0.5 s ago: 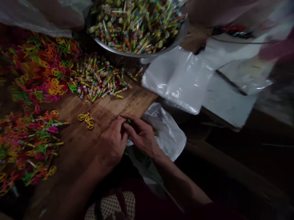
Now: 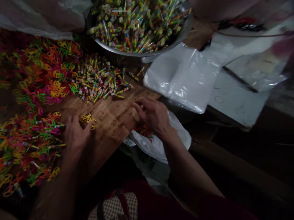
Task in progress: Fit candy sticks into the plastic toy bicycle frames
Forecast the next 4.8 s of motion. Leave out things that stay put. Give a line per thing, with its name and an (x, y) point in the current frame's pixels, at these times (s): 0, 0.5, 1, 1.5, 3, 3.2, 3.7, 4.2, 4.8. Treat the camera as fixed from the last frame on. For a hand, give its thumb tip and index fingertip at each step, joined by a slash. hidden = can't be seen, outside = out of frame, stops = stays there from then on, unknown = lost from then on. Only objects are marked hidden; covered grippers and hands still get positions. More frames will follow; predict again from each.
yellow toy bicycle: (88, 120) (88, 120) (83, 127) (85, 129) (92, 135) (85, 132) (73, 135) hidden hidden
wrapped candy stick: (119, 96) (113, 103) (105, 128) (93, 130) (98, 134) (95, 129) (85, 132) hidden hidden
left hand: (89, 122)/(81, 115) (80, 131)/(75, 124) (82, 131)/(81, 128) (87, 131)/(86, 130) (96, 136)/(95, 135) (88, 133)/(87, 134) (75, 135)/(74, 137) (15, 148)/(0, 138) (48, 108)/(45, 99)
right hand: (133, 107)/(134, 107) (113, 109)/(113, 106) (104, 130)/(101, 129) (93, 132)/(89, 129) (100, 137)/(94, 135) (95, 136)/(95, 132) (83, 142)/(83, 141) (92, 100)/(88, 95) (93, 96)/(92, 97)

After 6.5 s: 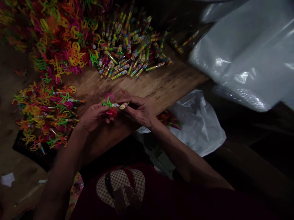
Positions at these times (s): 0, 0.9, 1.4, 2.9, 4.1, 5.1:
green toy bicycle with pink and red wheels: (110, 105) (113, 111) hidden hidden hidden hidden
wrapped candy stick: (117, 105) (119, 112) hidden hidden hidden hidden
wrapped candy stick: (124, 106) (123, 115) (125, 98) (122, 90) (125, 105) (122, 114)
wrapped candy stick: hidden hidden hidden (118, 90) (115, 105) (113, 107)
left hand: (113, 107)/(113, 110) (119, 113)/(118, 115) unknown
right hand: (120, 106)/(117, 106) (124, 113)/(115, 112) (121, 101)/(118, 98) (121, 94)/(119, 91) (122, 109)/(116, 108) (122, 113)/(113, 107)

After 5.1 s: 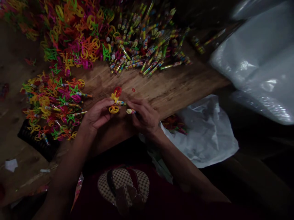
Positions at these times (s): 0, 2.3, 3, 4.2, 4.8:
pink and yellow toy bicycle: hidden hidden (113, 101) (113, 96) (113, 90)
right hand: (131, 110)/(122, 103) (115, 70)/(112, 67) (138, 105)/(132, 97) (126, 98)/(120, 96) (126, 99)/(121, 91)

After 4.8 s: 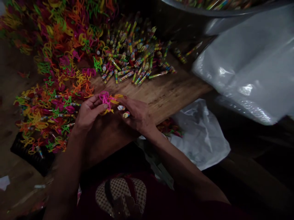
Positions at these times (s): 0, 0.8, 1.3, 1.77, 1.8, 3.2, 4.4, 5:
pink and yellow toy bicycle: (106, 101) (102, 109) (110, 113) (108, 109) (108, 109) (117, 122) (114, 129) hidden
orange toy bicycle with yellow wheels: (116, 100) (109, 92) stops
wrapped candy stick: (121, 108) (126, 97) (123, 103) (120, 110) (119, 110) (120, 120) (116, 127) hidden
wrapped candy stick: (126, 115) (131, 104) (129, 108) (124, 116) (124, 117) (143, 126) (134, 141) (118, 110)
left hand: (110, 105)/(107, 94) (108, 112)/(105, 104) (110, 105)/(105, 92) (112, 110)/(110, 110) (112, 110)/(110, 110) (116, 123)/(117, 121) (116, 128)/(114, 128) (55, 118)/(52, 113)
right hand: (119, 110)/(114, 102) (118, 100)/(113, 98) (115, 112)/(120, 115) (111, 115)/(114, 117) (111, 115)/(114, 116) (123, 125)/(115, 123) (119, 131)/(109, 127) (112, 106)/(108, 107)

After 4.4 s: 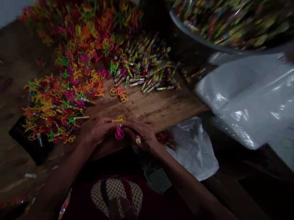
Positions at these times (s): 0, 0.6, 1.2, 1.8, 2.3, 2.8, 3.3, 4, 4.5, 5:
wrapped candy stick: (138, 140) (125, 110) (136, 102) (118, 110) (122, 108) (122, 110) (122, 114) (120, 116) hidden hidden
orange toy bicycle with red wheels: hidden (94, 91) (96, 89) (114, 106) (116, 107) (116, 107) (118, 112) (116, 114) hidden hidden
left hand: (123, 125)/(120, 125) (67, 105)/(65, 100) (99, 96)/(97, 89) (115, 105)/(113, 105) (118, 106)/(116, 107) (117, 107)/(117, 109) (119, 111)/(116, 113) (120, 113)/(117, 115) (56, 91)/(51, 81) (117, 96)/(119, 90)
right hand: (125, 129)/(116, 123) (121, 105)/(117, 106) (128, 99)/(124, 98) (119, 110)/(114, 107) (126, 109)/(120, 105) (125, 111)/(121, 108) (125, 115)/(121, 114) (123, 115)/(118, 115) (124, 99)/(122, 97) (128, 89)/(124, 86)

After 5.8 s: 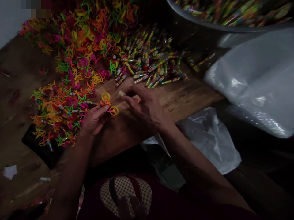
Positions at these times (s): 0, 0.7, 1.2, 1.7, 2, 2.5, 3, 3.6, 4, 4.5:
orange toy bicycle with yellow wheels: (108, 105) (122, 110) (123, 113) hidden hidden hidden hidden hidden hidden hidden
wrapped candy stick: (123, 94) (129, 111) (128, 115) hidden hidden hidden hidden hidden hidden hidden
orange toy bicycle with yellow and pink wheels: hidden hidden hidden hidden hidden (100, 105) (100, 110) (95, 108) (100, 111) (107, 113)
wrapped candy stick: hidden hidden hidden hidden hidden hidden hidden (110, 81) (106, 111) (113, 112)
left hand: (111, 106)/(109, 106) (125, 113)/(125, 113) (126, 116)/(124, 117) (58, 111)/(54, 102) (95, 107)/(95, 101) (77, 112)/(77, 111) (101, 112)/(98, 113) (98, 107)/(95, 106) (102, 111)/(101, 114) (109, 114)/(110, 115)
right hand: (120, 95)/(120, 95) (130, 112)/(125, 110) (126, 117)/(124, 117) (118, 99)/(114, 101) (91, 91)/(87, 89) (103, 101)/(100, 101) (121, 96)/(115, 94) (112, 85)/(109, 85) (107, 110)/(109, 106) (119, 115)/(115, 112)

